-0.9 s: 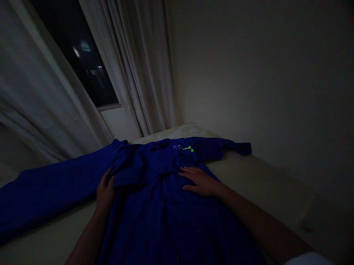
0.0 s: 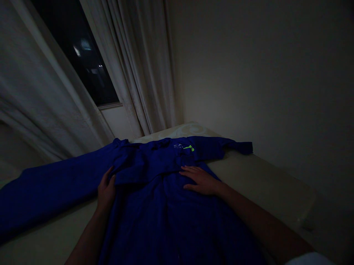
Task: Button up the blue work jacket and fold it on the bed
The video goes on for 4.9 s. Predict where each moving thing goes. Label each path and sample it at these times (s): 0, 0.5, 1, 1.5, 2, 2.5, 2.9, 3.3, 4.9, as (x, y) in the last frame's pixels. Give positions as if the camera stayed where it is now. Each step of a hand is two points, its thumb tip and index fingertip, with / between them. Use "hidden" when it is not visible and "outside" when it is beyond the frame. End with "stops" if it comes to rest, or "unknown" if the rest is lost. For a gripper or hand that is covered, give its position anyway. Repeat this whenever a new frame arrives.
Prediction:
blue work jacket with neon stripes: (172, 196) (172, 196) (172, 196) (172, 196) (172, 196) (172, 196) (172, 196) (172, 196) (171, 189)

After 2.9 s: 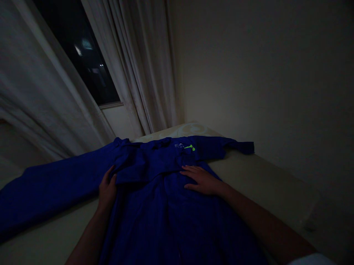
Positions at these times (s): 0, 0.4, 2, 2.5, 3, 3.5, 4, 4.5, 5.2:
blue work jacket with neon stripes: (173, 195) (173, 195) (172, 188) (171, 190) (171, 197) (171, 197) (173, 192) (164, 188) (159, 191)

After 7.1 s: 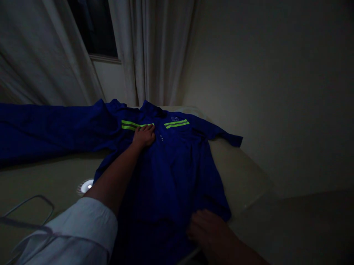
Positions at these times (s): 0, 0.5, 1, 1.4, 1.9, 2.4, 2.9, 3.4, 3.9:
left hand: (153, 132)/(155, 126) (176, 186)/(177, 178) (179, 226)/(184, 198) (181, 229)/(179, 191) (182, 231)/(179, 193) (181, 232)/(180, 195) (180, 233)/(183, 198) (165, 234)/(179, 216) (184, 255)/(182, 213)
right hand: (187, 227)/(186, 229) (196, 219)/(192, 218) (208, 213)/(203, 205) (194, 207)/(189, 203) (182, 212)/(181, 207) (185, 214)/(184, 207) (191, 225)/(186, 226) (188, 213)/(186, 195) (197, 249)/(189, 210)

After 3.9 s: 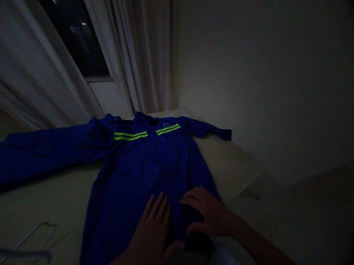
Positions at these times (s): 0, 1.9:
blue work jacket with neon stripes: (154, 172) (162, 162)
left hand: (177, 245)/(174, 208) (153, 143)/(152, 137)
right hand: (184, 236)/(178, 204) (208, 132)/(208, 129)

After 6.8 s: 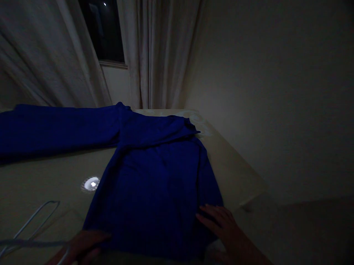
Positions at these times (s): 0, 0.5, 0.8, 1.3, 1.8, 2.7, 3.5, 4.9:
blue work jacket with neon stripes: (160, 175) (160, 178) (171, 183) (158, 152) (157, 156) (196, 144) (197, 144) (204, 131)
blue work jacket with neon stripes: (62, 130) (62, 130) (62, 130) (62, 130) (62, 130) (62, 130) (62, 130) (55, 132)
right hand: (212, 240)/(198, 216) (225, 215)/(227, 200) (243, 200)/(244, 191) (216, 122)/(218, 116) (197, 160)/(192, 161) (204, 151)/(197, 144) (180, 167)/(182, 148) (192, 144)/(185, 139)

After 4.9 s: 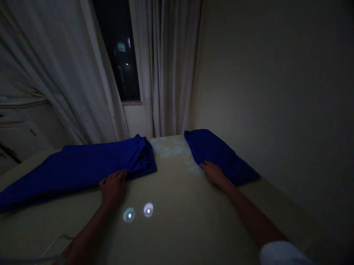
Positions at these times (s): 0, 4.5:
blue work jacket with neon stripes: (218, 156) (227, 161)
blue work jacket with neon stripes: (87, 167) (164, 197)
right hand: (208, 170)/(200, 165) (170, 139)/(173, 138)

